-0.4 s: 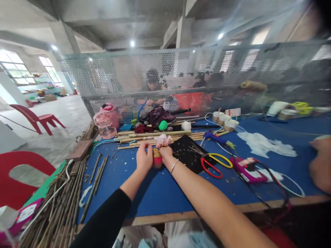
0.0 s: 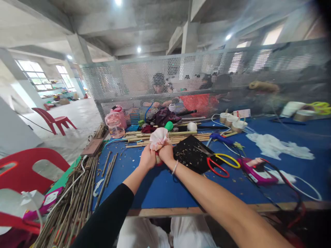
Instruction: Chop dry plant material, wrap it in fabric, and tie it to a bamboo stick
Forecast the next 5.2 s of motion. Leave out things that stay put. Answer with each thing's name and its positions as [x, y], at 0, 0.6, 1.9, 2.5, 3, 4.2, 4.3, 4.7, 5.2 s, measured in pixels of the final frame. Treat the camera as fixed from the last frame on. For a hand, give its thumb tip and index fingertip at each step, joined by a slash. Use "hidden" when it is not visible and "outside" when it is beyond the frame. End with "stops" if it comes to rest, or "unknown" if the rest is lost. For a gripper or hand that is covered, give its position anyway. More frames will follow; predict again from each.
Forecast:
red and pink fabric bundle: [158, 148] [162, 155] [160, 152] [160, 162] [161, 159] [161, 166] [160, 162] [165, 160] [164, 166]
left hand: [154, 148]/[158, 147] [153, 139]/[155, 137] [153, 138]/[154, 134] [160, 152]/[161, 157] [154, 140]/[154, 136] [152, 145]/[152, 142] [152, 142]/[151, 140] [172, 169]/[165, 152] [167, 161]/[165, 161]
right hand: [158, 145]/[157, 146] [160, 144]/[160, 144] [161, 143]/[160, 143] [159, 149]/[158, 156] [157, 139]/[156, 146] [158, 145]/[156, 152] [158, 142]/[156, 149] [167, 138]/[168, 144] [169, 141]/[168, 150]

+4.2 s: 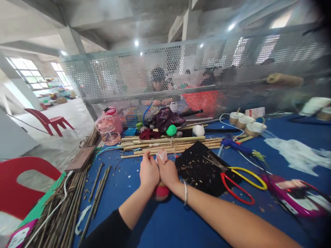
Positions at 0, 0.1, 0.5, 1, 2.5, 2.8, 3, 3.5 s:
red and pink fabric bundle: [162, 183] [160, 177] [167, 179] [167, 189] [170, 220] [177, 170] [171, 171] [171, 180]
left hand: [151, 156]/[150, 151] [150, 152]/[150, 149] [177, 194]/[167, 169] [171, 182]/[167, 179] [159, 177]/[162, 184] [178, 174]/[174, 161] [165, 177]/[166, 171] [161, 153]/[157, 150]
right hand: [158, 155]/[156, 163] [158, 151]/[156, 159] [169, 148]/[170, 157] [173, 156]/[171, 166] [161, 171]/[159, 179] [181, 147]/[176, 153] [174, 157]/[169, 164] [165, 155]/[165, 162]

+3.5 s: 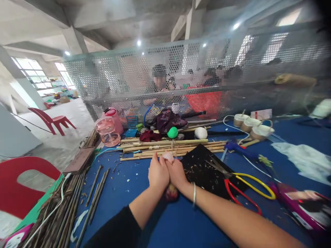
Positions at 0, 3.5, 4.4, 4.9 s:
red and pink fabric bundle: [170, 185] [161, 183] [125, 169] [104, 161]
right hand: [165, 159]/[164, 166] [155, 165]/[157, 170] [173, 176]/[172, 180] [164, 156]/[162, 157]

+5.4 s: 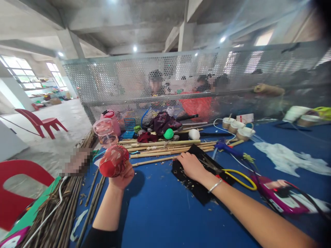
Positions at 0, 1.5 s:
red and pink fabric bundle: [114, 162] [94, 164]
left hand: [124, 156]/[119, 168] [110, 159]/[106, 170]
right hand: [185, 163]/[178, 161] [170, 152]/[172, 154]

